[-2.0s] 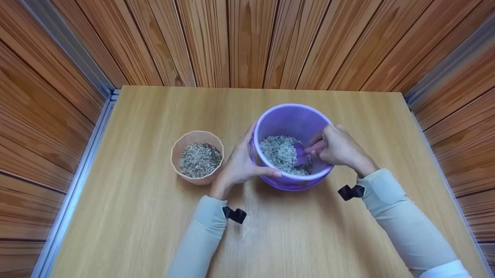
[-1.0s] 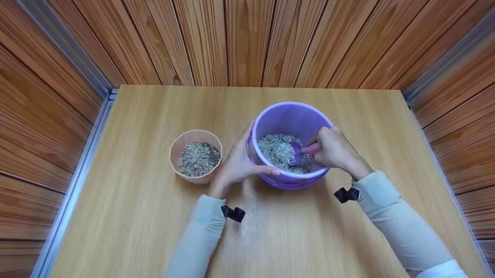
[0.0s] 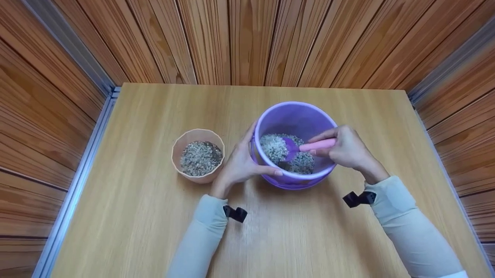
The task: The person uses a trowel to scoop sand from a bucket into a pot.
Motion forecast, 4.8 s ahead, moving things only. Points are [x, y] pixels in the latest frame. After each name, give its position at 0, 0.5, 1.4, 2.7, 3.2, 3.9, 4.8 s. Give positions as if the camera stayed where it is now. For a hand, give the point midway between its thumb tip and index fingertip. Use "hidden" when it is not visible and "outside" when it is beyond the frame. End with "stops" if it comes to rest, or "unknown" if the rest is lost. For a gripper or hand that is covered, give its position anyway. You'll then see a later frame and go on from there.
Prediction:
purple trowel with pink handle: [296, 148] [303, 144] [322, 141] [318, 141] [312, 139] [268, 139] [230, 143]
left hand: [272, 144] [273, 144] [273, 144] [197, 145] [193, 155] stops
right hand: [313, 150] [321, 148] [345, 148] [340, 148] [333, 146] [288, 145] [245, 146]

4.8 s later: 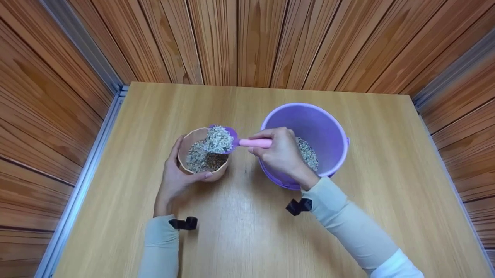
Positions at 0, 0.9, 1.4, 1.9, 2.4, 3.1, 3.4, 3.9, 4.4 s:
purple trowel with pink handle: [236, 142] [233, 143] [230, 143] [234, 139] [238, 138] [253, 136] [273, 134] [304, 135] [325, 137]
right hand: [251, 145] [245, 146] [241, 147] [246, 145] [250, 143] [270, 141] [290, 142] [323, 142] [343, 144]

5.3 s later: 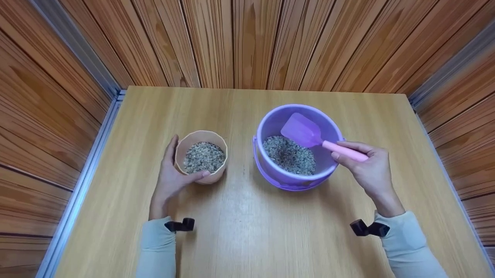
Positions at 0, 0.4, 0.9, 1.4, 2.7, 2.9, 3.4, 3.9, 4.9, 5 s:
purple trowel with pink handle: [320, 142] [321, 142] [320, 142] [319, 143] [303, 148] [303, 148] [300, 144] [297, 146] [295, 154] [295, 154]
left hand: [194, 153] [217, 140] [264, 147] [274, 144] stops
right hand: [339, 149] [338, 149] [338, 149] [337, 150] [320, 150] [319, 149] [315, 145] [311, 148] [307, 154] [308, 154]

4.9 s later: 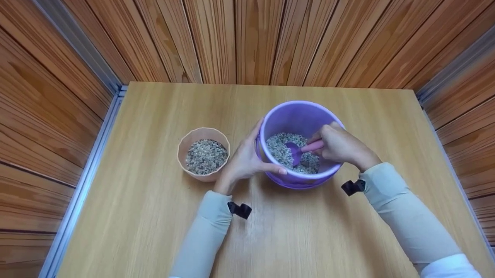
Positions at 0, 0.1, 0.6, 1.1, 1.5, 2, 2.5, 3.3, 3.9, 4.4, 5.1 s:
purple trowel with pink handle: [299, 151] [299, 151] [300, 151] [299, 149] [304, 146] [308, 143] [318, 139] stops
right hand: [311, 152] [312, 152] [312, 152] [314, 150] [320, 148] [327, 147] [337, 145] stops

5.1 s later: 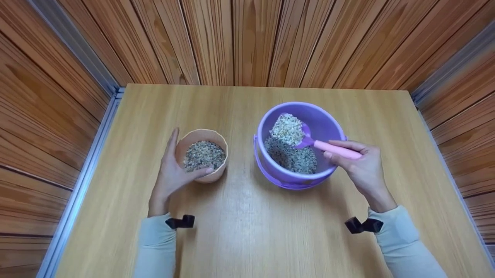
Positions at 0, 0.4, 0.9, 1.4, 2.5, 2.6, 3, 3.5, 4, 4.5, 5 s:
purple trowel with pink handle: [312, 142] [312, 142] [312, 142] [307, 139] [245, 139] [241, 140] [230, 142] [224, 145] [224, 147] [225, 146] [229, 142]
right hand: [331, 149] [331, 149] [331, 149] [327, 146] [262, 144] [258, 144] [246, 145] [236, 147] [235, 149] [237, 149] [241, 147]

